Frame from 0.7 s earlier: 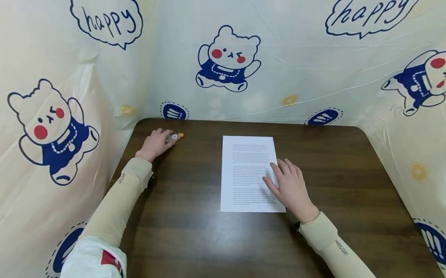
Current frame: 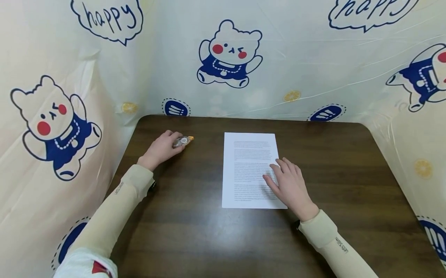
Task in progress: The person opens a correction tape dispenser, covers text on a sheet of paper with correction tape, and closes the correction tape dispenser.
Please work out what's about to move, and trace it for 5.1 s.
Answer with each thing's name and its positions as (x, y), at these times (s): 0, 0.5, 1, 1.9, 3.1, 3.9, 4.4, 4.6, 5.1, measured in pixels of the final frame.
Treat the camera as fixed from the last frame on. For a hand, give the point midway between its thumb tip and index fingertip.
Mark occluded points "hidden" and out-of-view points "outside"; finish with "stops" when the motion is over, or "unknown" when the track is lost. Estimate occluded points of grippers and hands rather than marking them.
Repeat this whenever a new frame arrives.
orange and clear correction tape dispenser: (183, 141) (203, 153) (215, 165) (223, 168) (219, 170) (219, 165) (225, 167) (228, 167) (234, 167)
left hand: (176, 142) (196, 155) (210, 169) (221, 171) (215, 164) (209, 158) (213, 162) (215, 162) (220, 164)

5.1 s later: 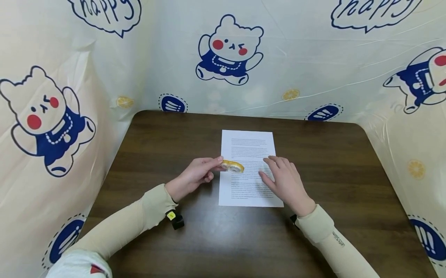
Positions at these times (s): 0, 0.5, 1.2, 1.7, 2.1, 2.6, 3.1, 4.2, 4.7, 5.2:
orange and clear correction tape dispenser: (232, 166) (244, 171) (245, 172) (246, 170) (247, 168) (246, 167) (249, 171) (253, 167) (260, 163) (256, 150)
left hand: (218, 162) (229, 168) (226, 171) (225, 170) (226, 168) (230, 172) (233, 177) (216, 150) stops
right hand: (256, 168) (244, 175) (248, 177) (248, 174) (250, 171) (249, 170) (248, 175) (248, 168) (255, 165) (248, 151)

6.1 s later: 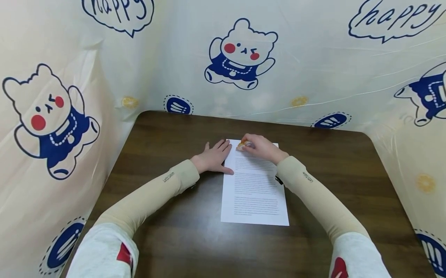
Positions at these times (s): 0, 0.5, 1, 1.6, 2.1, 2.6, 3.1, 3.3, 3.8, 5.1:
orange and clear correction tape dispenser: (245, 145) (243, 145) (243, 144) (244, 145) (245, 145) (248, 145) (250, 145) (252, 145) (254, 145) (260, 146)
right hand: (236, 146) (234, 146) (234, 146) (235, 147) (237, 146) (239, 147) (242, 147) (243, 147) (245, 148) (252, 149)

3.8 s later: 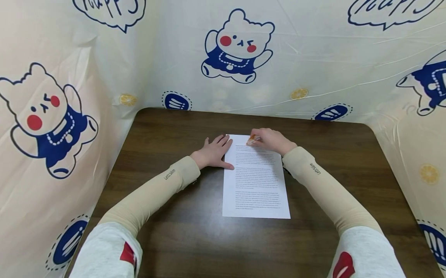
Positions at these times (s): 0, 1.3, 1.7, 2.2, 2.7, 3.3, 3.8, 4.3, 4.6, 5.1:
orange and clear correction tape dispenser: (254, 140) (260, 140) (262, 140) (265, 140) (269, 141) (274, 141) (278, 141) stops
right hand: (245, 143) (251, 144) (254, 144) (257, 144) (261, 144) (267, 144) (271, 144) stops

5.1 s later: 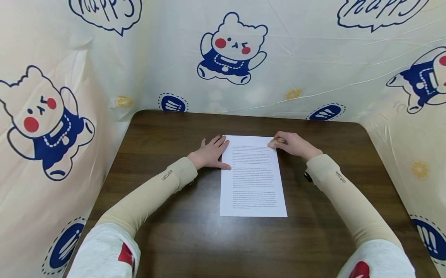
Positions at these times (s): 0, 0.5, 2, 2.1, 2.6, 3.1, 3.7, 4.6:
orange and clear correction tape dispenser: (276, 142) (262, 141) (236, 141) (236, 141) (237, 141) (240, 142) (244, 142) (248, 142)
right hand: (268, 143) (254, 141) (228, 143) (228, 143) (229, 143) (233, 143) (237, 144) (239, 144)

